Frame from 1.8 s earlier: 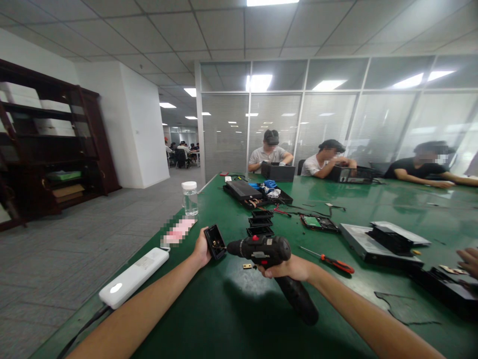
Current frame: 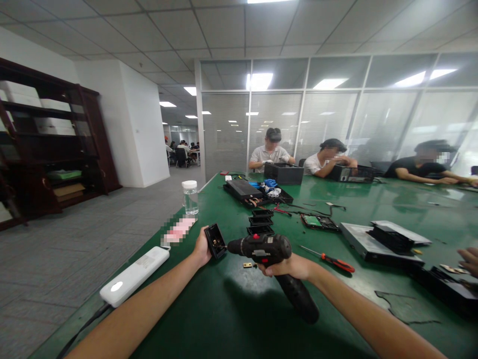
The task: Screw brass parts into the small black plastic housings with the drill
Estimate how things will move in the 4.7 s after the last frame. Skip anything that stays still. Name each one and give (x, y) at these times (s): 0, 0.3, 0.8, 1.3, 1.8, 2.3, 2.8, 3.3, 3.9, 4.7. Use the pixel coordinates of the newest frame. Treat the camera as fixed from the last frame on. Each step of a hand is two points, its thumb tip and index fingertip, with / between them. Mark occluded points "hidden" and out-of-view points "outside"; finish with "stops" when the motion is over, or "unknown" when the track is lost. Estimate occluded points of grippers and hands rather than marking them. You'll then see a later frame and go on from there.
right hand: (270, 277)/(264, 271) (270, 277)/(262, 271) (271, 275)/(262, 269) (270, 276)/(262, 269) (270, 275)/(263, 270) (271, 274)/(258, 264) (273, 272)/(257, 261) (271, 266)/(260, 259) (268, 271)/(262, 268) (269, 274)/(263, 269)

